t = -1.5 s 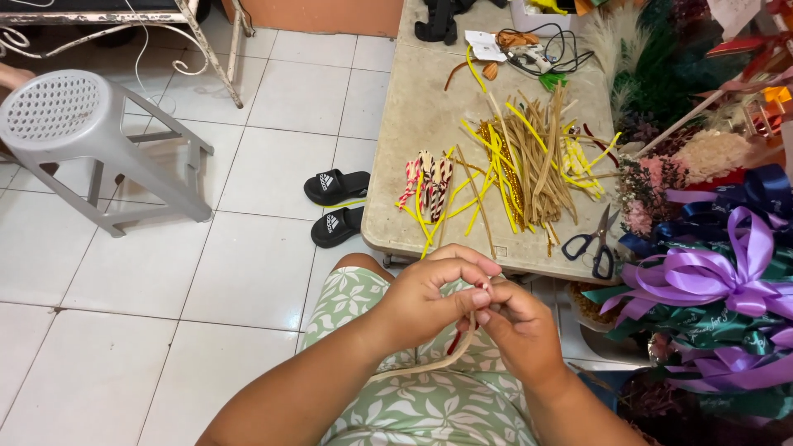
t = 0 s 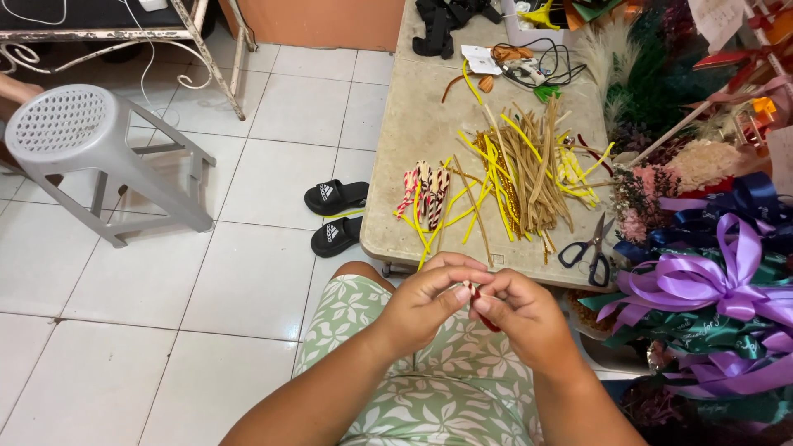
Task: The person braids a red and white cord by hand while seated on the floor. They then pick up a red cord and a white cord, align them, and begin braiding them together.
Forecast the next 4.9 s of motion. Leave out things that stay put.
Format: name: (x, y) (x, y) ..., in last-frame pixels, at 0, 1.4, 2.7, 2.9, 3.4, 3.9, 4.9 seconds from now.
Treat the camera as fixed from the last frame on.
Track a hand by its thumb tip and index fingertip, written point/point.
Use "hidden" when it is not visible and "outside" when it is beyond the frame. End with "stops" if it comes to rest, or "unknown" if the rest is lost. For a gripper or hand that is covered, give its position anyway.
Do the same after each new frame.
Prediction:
red and white twisted pipe cleaners: (481, 310) (466, 304) (460, 300) (459, 299) (465, 312) (469, 322) (457, 297)
left hand: (469, 291)/(487, 280) (452, 281)/(446, 288) (451, 285)/(444, 289) (451, 284)/(450, 289) (455, 297)/(455, 296) (458, 312)/(471, 303) (450, 283)/(452, 281)
right hand: (480, 301)/(485, 304) (468, 298)/(474, 299) (457, 301)/(464, 298) (461, 298)/(467, 298) (458, 308)/(465, 306) (465, 324)/(467, 314) (458, 298)/(463, 296)

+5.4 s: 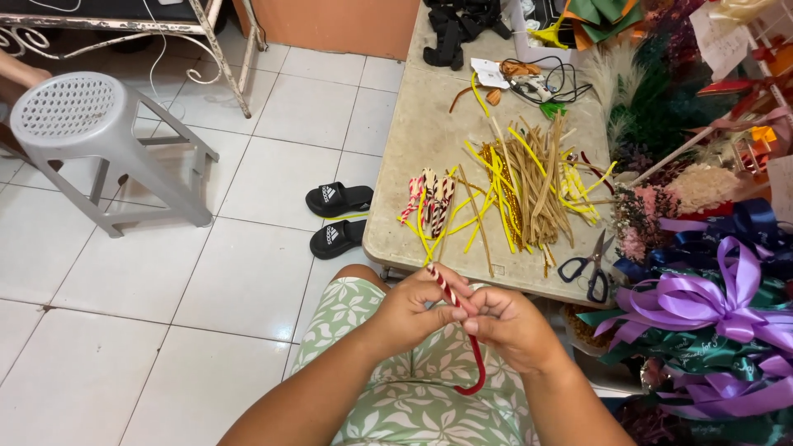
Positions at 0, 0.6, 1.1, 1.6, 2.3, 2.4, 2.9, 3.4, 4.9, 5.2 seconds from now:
red and white twisted pipe cleaners: (468, 325) (473, 333) (455, 295) (458, 308) (455, 303) (446, 283) (453, 297) (433, 275) (433, 288) (452, 287)
left hand: (464, 314)/(472, 307) (464, 316)/(477, 301) (453, 287)/(451, 296) (456, 300)/(461, 294) (458, 299)/(465, 292) (453, 289)/(453, 286) (461, 318)/(476, 290) (450, 287)/(450, 293) (455, 299)/(461, 297) (460, 298)/(465, 289)
right hand: (465, 326)/(467, 317) (464, 324)/(474, 318) (463, 302)/(468, 304) (457, 313)/(465, 310) (457, 313)/(463, 306) (463, 301)/(470, 300) (472, 320)/(479, 316) (464, 302)/(470, 303) (465, 309)/(471, 309) (467, 310)/(473, 308)

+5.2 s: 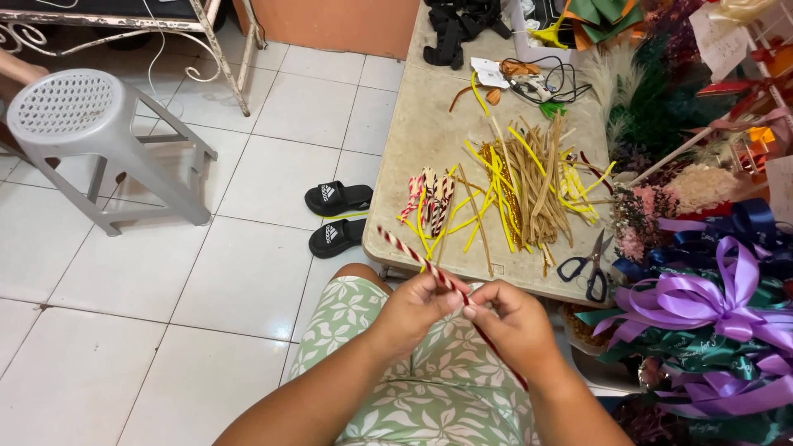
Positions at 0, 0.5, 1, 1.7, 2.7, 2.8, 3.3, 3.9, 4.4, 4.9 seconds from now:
red and white twisted pipe cleaners: (452, 287) (425, 275) (446, 301) (446, 312) (427, 286) (411, 274) (423, 308) (434, 289) (410, 269) (404, 283)
left hand: (460, 299)/(466, 289) (453, 290)/(458, 288) (457, 313)/(465, 308) (456, 321)/(466, 315) (451, 301)/(449, 298) (450, 292)/(448, 296) (459, 324)/(464, 315) (454, 323)/(467, 302) (449, 288)/(446, 295) (453, 306)/(455, 303)
right hand: (467, 310)/(473, 308) (463, 302)/(471, 301) (464, 324)/(466, 320) (459, 330)/(467, 327) (453, 316)/(458, 313) (453, 306)/(463, 307) (462, 325)/(466, 324) (460, 321)/(467, 322) (457, 301)/(467, 304) (456, 318)/(463, 318)

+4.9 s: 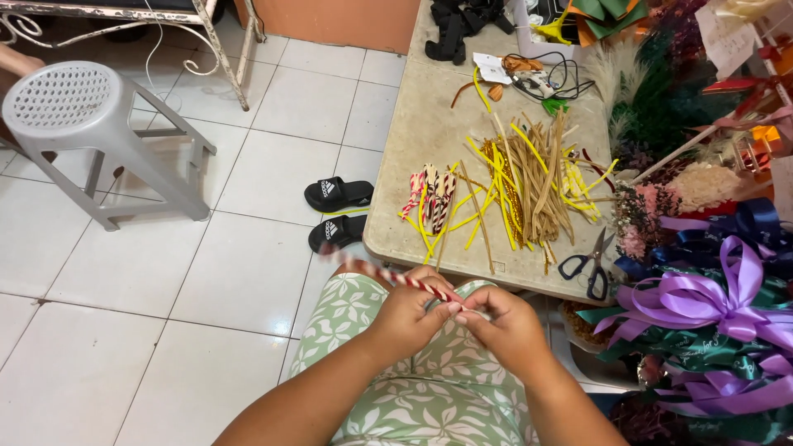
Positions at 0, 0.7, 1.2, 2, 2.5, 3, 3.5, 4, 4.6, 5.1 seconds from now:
red and white twisted pipe cleaners: (406, 280) (431, 278) (418, 258) (398, 256) (400, 295) (393, 264) (412, 283) (408, 266) (377, 279) (392, 289)
left hand: (456, 303)/(458, 301) (462, 319)/(465, 314) (457, 299)/(459, 293) (452, 299)/(446, 303) (466, 327)/(472, 320) (456, 303)/(447, 311) (469, 331)/(475, 325) (462, 306)/(463, 305) (455, 301)/(457, 304) (461, 330)/(470, 321)
right hand: (458, 315)/(465, 316) (463, 331)/(465, 325) (462, 313)/(469, 310) (464, 306)/(470, 306) (466, 340)/(471, 335) (469, 317)/(473, 314) (476, 344)/(477, 337) (470, 317)/(476, 314) (464, 314)/(470, 312) (469, 337)/(472, 332)

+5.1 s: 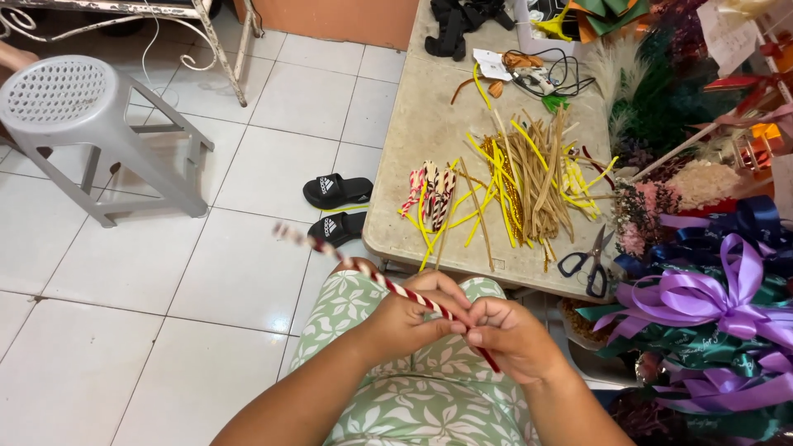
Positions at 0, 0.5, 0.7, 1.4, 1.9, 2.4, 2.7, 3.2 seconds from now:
red and white twisted pipe cleaners: (392, 286) (404, 264) (398, 264) (384, 255) (370, 269) (401, 265) (371, 289) (364, 270)
left hand: (461, 327)/(471, 318) (458, 300)/(451, 307) (462, 324)/(472, 292) (452, 288)/(452, 289) (455, 310)/(459, 305) (457, 293)/(456, 298) (457, 325)/(467, 314) (454, 299)/(448, 304)
right hand: (469, 335)/(472, 330) (469, 318)/(473, 317) (469, 319)/(478, 318) (465, 299)/(470, 301) (461, 320)/(466, 317) (470, 305)/(475, 303) (466, 326)/(470, 323) (468, 312)/(469, 311)

